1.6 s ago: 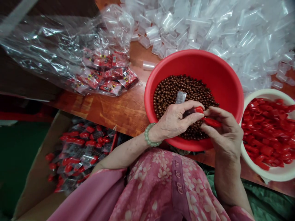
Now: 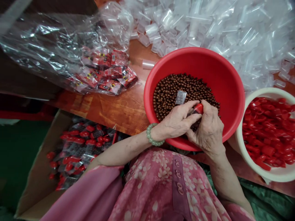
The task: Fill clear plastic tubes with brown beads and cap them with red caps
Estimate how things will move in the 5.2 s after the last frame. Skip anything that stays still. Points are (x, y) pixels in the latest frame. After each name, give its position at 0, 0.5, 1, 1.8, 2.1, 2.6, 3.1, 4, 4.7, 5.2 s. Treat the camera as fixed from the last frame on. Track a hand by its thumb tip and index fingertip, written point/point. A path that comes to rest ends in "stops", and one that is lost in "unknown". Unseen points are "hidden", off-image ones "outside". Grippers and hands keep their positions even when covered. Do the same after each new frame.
clear plastic tube: (194, 114) (193, 118) (69, 142) hidden hidden hidden hidden hidden hidden hidden
red cap: (199, 109) (196, 110) (77, 136) hidden hidden hidden hidden hidden hidden hidden
clear plastic tube: (181, 98) (181, 98) (181, 98) (181, 99) (174, 98) (161, 94) (175, 104) (184, 101) (185, 106) (182, 104)
left hand: (201, 116)/(204, 111) (200, 116)/(208, 104) (86, 140)/(79, 130) (161, 99)/(166, 93) (155, 98)/(162, 91) (148, 98)/(156, 86) (167, 104)/(168, 88) (192, 113)/(190, 101) (193, 114)/(193, 107) (192, 113)/(190, 109)
right hand: (183, 122)/(201, 99) (182, 125)/(196, 100) (192, 113)/(191, 104) (177, 103)/(179, 94) (176, 99)/(174, 98) (165, 99)/(159, 98) (172, 107)/(170, 101) (189, 123)/(186, 125) (193, 100)/(189, 102) (189, 106)/(186, 105)

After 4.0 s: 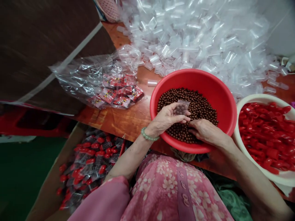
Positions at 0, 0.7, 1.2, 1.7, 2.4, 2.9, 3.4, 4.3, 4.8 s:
left hand: (189, 117)/(187, 109) (190, 117)/(190, 113) (188, 116)/(187, 114) (189, 118)/(192, 113) (188, 116)/(186, 114) (190, 117)/(192, 113) (190, 115)/(189, 113) (188, 113)/(186, 111) (189, 113)/(185, 110)
right hand: (190, 129)/(188, 131) (188, 107)/(186, 109) (186, 111)/(183, 111) (183, 114)/(180, 111) (180, 115)/(181, 112) (182, 115)/(178, 108) (180, 115)/(177, 108) (205, 119)/(201, 105) (237, 117)/(234, 111)

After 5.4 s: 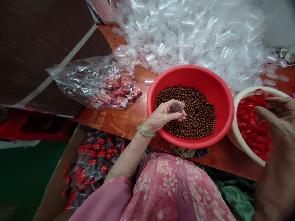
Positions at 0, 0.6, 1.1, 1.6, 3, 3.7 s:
clear plastic tube: (177, 108) (171, 105) (174, 106) (179, 111) (173, 108) (174, 113)
red cap: (271, 102) (183, 110) (182, 110) (191, 101) (175, 102) (175, 106)
left hand: (184, 115)/(183, 107) (184, 110)/(179, 104) (184, 111)/(182, 106) (185, 118)/(186, 111) (183, 107)/(183, 111) (185, 110)/(183, 114)
right hand: (247, 107)/(255, 101) (188, 116)/(186, 110) (186, 115)/(178, 106) (191, 103)/(191, 95) (172, 116)/(174, 93) (169, 120)/(174, 101)

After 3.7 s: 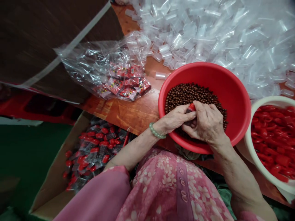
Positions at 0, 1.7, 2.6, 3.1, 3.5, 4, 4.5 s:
clear plastic tube: (160, 76) (158, 77) (195, 108) (186, 107) (178, 106) (194, 106) (193, 107)
left hand: (206, 114)/(198, 117) (164, 79)/(159, 62) (184, 106)/(189, 85) (177, 93)/(180, 81) (170, 88)/(177, 82) (196, 117)/(201, 99) (199, 110)/(196, 107)
right hand: (182, 121)/(191, 102) (193, 115)/(194, 117) (200, 110)/(197, 108) (181, 111)/(178, 113) (177, 116)/(179, 110) (192, 122)/(190, 109) (192, 116)/(190, 99)

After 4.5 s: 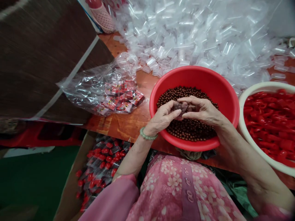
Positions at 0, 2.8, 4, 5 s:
clear plastic tube: (181, 109) (177, 105) (171, 105) (174, 110)
red cap: hidden hidden (179, 113) (179, 104)
left hand: (185, 111)/(184, 108) (179, 114)/(184, 101) (178, 112)/(175, 105) (182, 115)/(176, 114)

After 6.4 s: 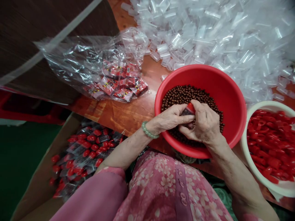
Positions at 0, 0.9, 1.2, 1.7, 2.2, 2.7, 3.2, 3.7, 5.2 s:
clear plastic tube: hidden hidden hidden hidden hidden (178, 77) (205, 125) (201, 123) (193, 112)
right hand: (181, 121)/(188, 99) (193, 120)/(192, 113) (193, 118)/(192, 114) (195, 117)/(194, 114) (195, 119)/(195, 118) (198, 115)/(194, 112) (214, 129)/(191, 122) (203, 122)/(191, 114) (197, 121)/(189, 108)

